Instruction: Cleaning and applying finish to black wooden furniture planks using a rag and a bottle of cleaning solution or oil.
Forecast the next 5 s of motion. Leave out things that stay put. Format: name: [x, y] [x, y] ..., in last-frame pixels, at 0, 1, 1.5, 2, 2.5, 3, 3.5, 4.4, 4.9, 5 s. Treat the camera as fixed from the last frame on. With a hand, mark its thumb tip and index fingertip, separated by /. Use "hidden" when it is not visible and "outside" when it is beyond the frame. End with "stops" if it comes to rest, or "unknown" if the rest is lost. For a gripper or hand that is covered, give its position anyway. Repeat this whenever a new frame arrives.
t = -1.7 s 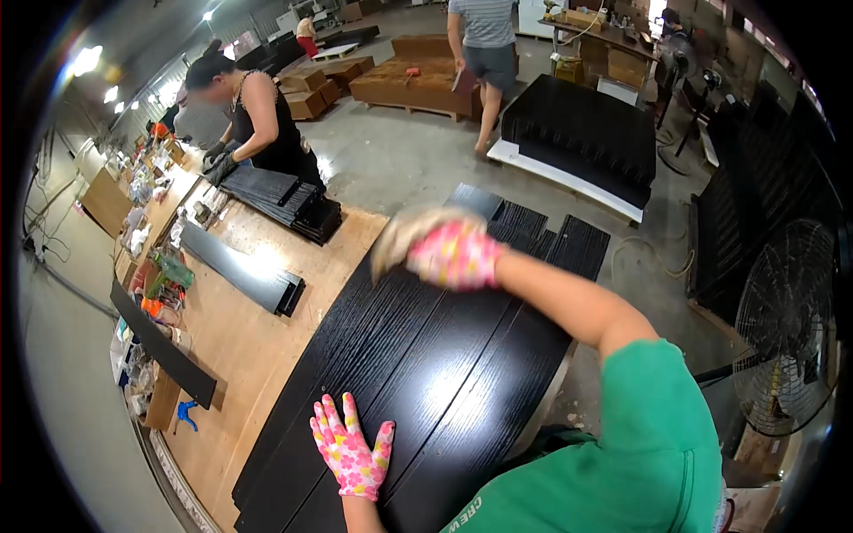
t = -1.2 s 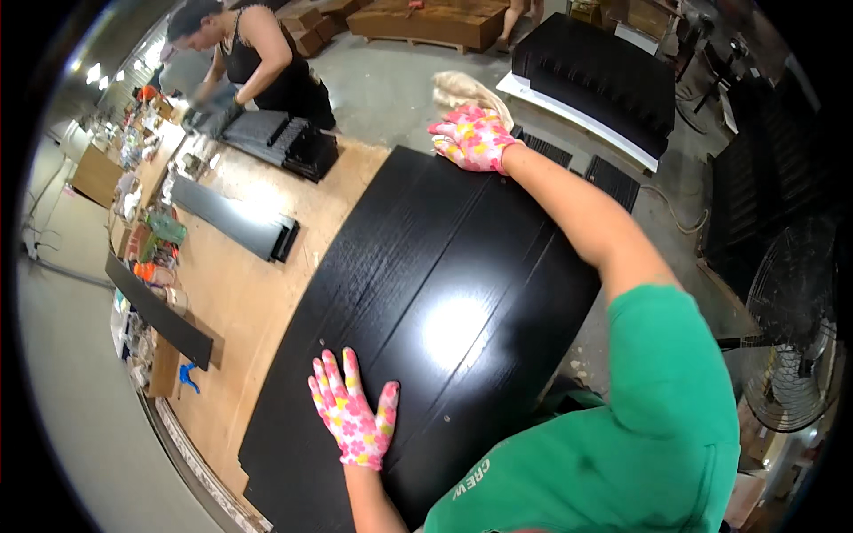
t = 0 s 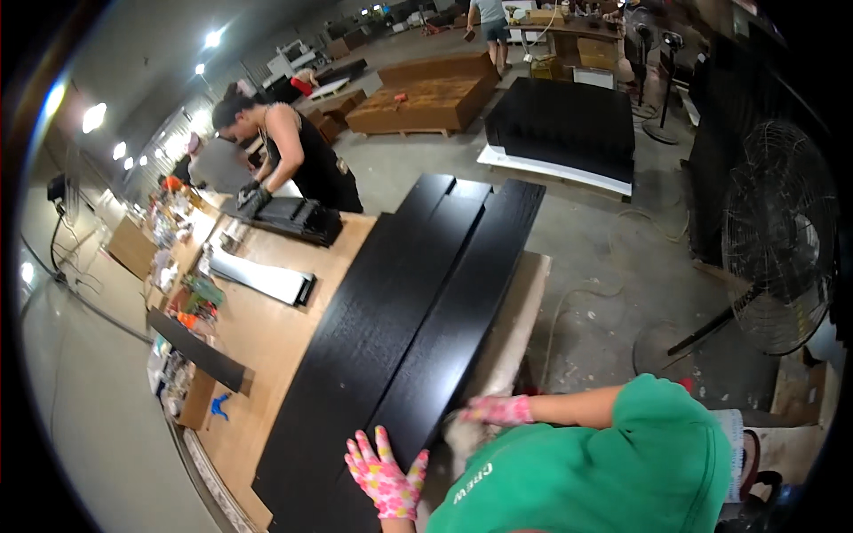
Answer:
long black wooden plank: [446, 340] [439, 382] [471, 387] [403, 405] [400, 407] [368, 405] [394, 388] [379, 397] [380, 396] [401, 392]
left hand: [426, 456]/[377, 432] [412, 482]/[353, 453] [357, 504]/[340, 488] outside outside outside [472, 406]/[467, 384] [366, 456]/[338, 454] [368, 454]/[321, 432] unknown
right hand: [466, 417]/[461, 406] [508, 132]/[524, 137] [530, 135]/[544, 131] [530, 164]/[531, 165] [530, 172]/[527, 169] [492, 175]/[488, 163] [441, 249]/[426, 234] stops

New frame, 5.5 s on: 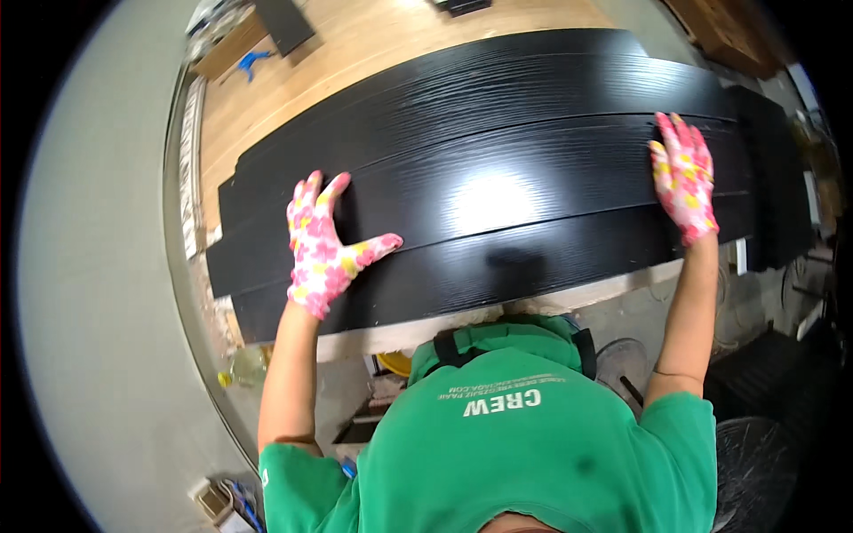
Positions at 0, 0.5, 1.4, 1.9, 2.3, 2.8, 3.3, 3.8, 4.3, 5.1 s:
long black wooden plank: [490, 184] [514, 184] [514, 184] [514, 184] [408, 205] [421, 206] [416, 207] [461, 121] [458, 118] [455, 101]
left hand: [389, 243]/[341, 179] [371, 184]/[374, 164] [382, 199]/[376, 170] [343, 238]/[322, 192] [221, 275]/[222, 278] [217, 266]/[222, 271] [201, 286]/[207, 268] [149, 266]/[180, 248] [208, 194]/[205, 220] [239, 184]/[217, 177]
right hand: [655, 147]/[660, 117] [433, 295]/[434, 217] [661, 207]/[683, 205] [710, 162]/[720, 144] [741, 153]/[745, 149] [731, 140]/[735, 158] [754, 155]/[743, 146] [762, 88]/[743, 102] [699, 60]/[712, 72] [388, 167]/[392, 113]

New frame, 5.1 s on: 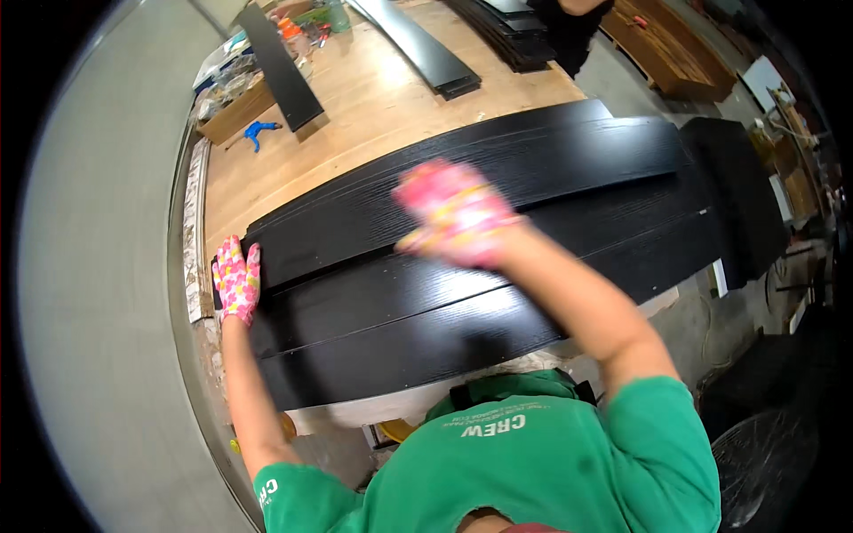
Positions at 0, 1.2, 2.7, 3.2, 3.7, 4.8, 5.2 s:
long black wooden plank: [460, 180] [446, 194] [444, 139] [440, 159] stops
left hand: [256, 248]/[231, 238] [214, 270]/[220, 271] [208, 218]/[217, 223] [240, 224]/[229, 219] [403, 377]/[408, 362] [390, 413]/[385, 416] [468, 400]/[482, 379]
right hand: [410, 243]/[411, 192] [663, 126]/[686, 142] [627, 84]/[639, 100] [653, 114]/[650, 104] [546, 384]/[540, 357] [626, 327]/[627, 321] [613, 351]/[618, 341]

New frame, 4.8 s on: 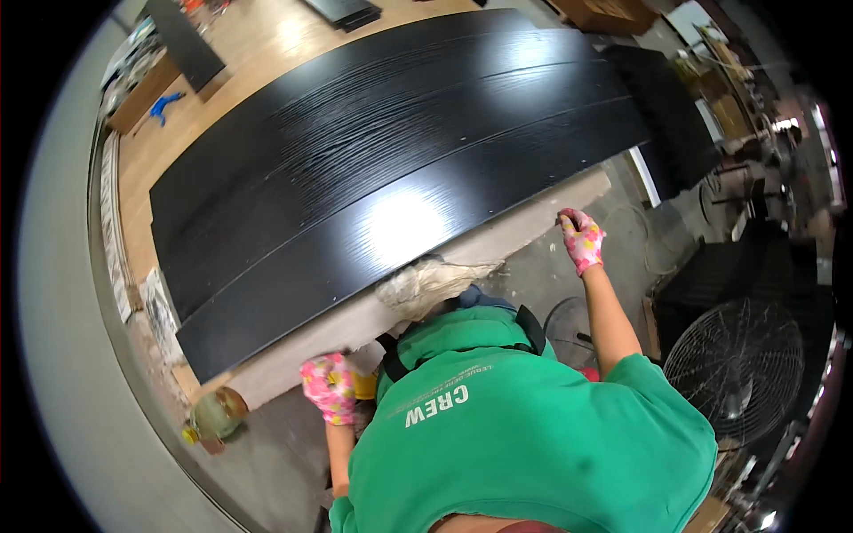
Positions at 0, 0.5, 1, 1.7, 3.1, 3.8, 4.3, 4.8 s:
beige cloth rag: [426, 284] [429, 280] [386, 319] [378, 317] stops
black marker pen: hidden hidden hidden [624, 182] hidden hidden [571, 119] [446, 126]
left hand: [338, 357]/[334, 362] [415, 320]/[423, 290] [376, 334]/[370, 323] [355, 334]/[351, 324] [309, 244]/[291, 214] [317, 240]/[296, 213] [275, 269]/[256, 245] [201, 309]/[185, 295]
right hand: [562, 218]/[561, 213] [554, 242]/[556, 232] [422, 270]/[423, 261] [626, 199]/[626, 184] [494, 220]/[485, 209] [474, 159]/[477, 162] [570, 122]/[572, 116] [322, 172]/[334, 184]

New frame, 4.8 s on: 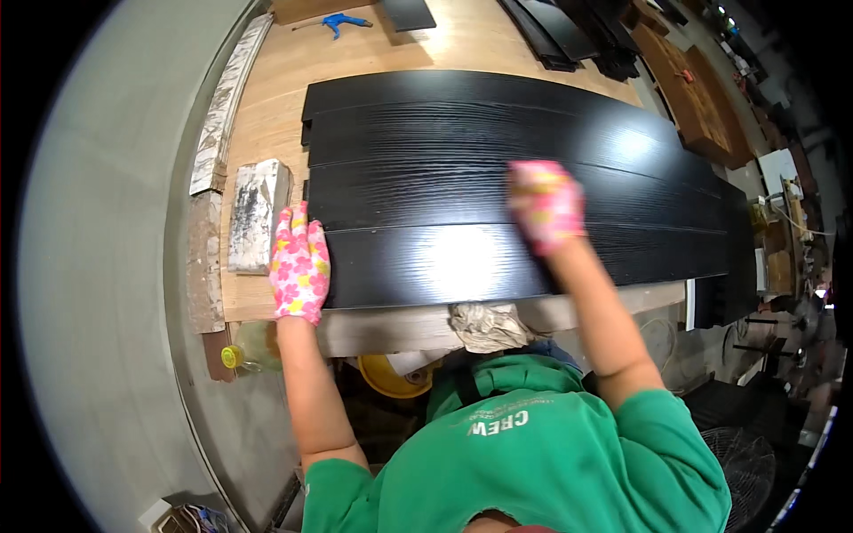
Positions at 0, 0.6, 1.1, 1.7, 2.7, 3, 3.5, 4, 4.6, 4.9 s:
black marker pen: [621, 201] [470, 147] [376, 145] hidden [558, 266] [587, 252] [310, 285] hidden hidden hidden
long black wooden plank: [513, 263] [520, 248] [519, 233] [503, 248] [497, 259] [497, 251] [490, 254] [491, 246] [508, 237] [523, 244]
left hand: [313, 227]/[300, 203] [300, 251]/[286, 227] [301, 254]/[306, 236] [272, 271]/[264, 252] [277, 271]/[273, 256] [264, 305]/[272, 276] [285, 340]/[286, 304] [577, 306]/[588, 284] [583, 300]/[586, 279] [582, 301]/[582, 277]
right hand: [516, 178]/[520, 194] [477, 143]/[475, 147] [384, 163]/[389, 165] [406, 251]/[406, 247] [555, 294]/[567, 303] [595, 275]/[596, 261] [338, 270]/[321, 269] [317, 289]/[309, 290] [325, 295]/[316, 299] [462, 277]/[453, 288]

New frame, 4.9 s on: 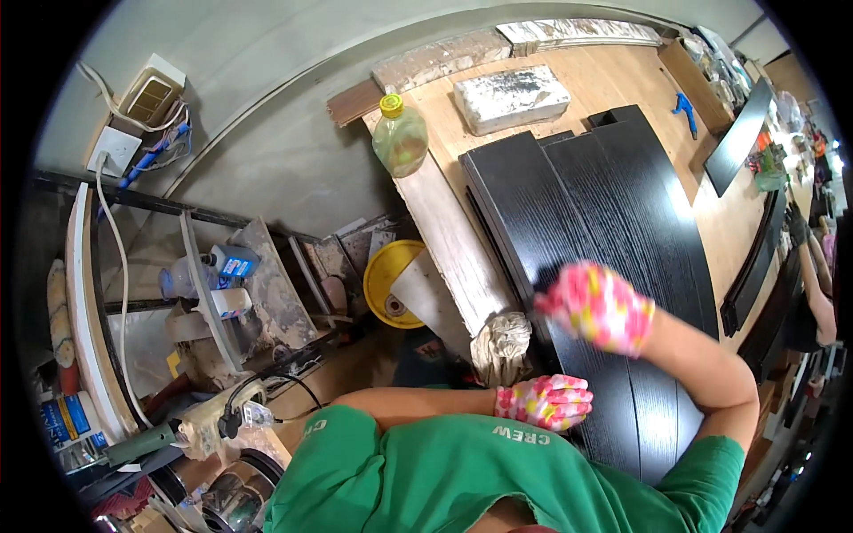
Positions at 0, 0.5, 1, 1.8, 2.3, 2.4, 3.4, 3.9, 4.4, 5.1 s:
long black wooden plank: [573, 353] [578, 336] [576, 357] [572, 358] [584, 375] stops
left hand: [559, 427]/[581, 416] [566, 424]/[586, 419] [562, 421]/[582, 415] [561, 425]/[586, 416] [405, 321]/[401, 309] [416, 288]/[416, 274] [553, 145]/[532, 143] [555, 125]/[554, 117] [548, 89]/[538, 80] [647, 470]/[670, 452]
right hand: [557, 305]/[546, 300] [488, 163]/[484, 156] [577, 320]/[562, 310] [568, 291]/[560, 282] [574, 356]/[559, 344] [594, 412]/[584, 398] [614, 388]/[621, 385] [610, 143]/[605, 144] [684, 393]/[680, 393] outside

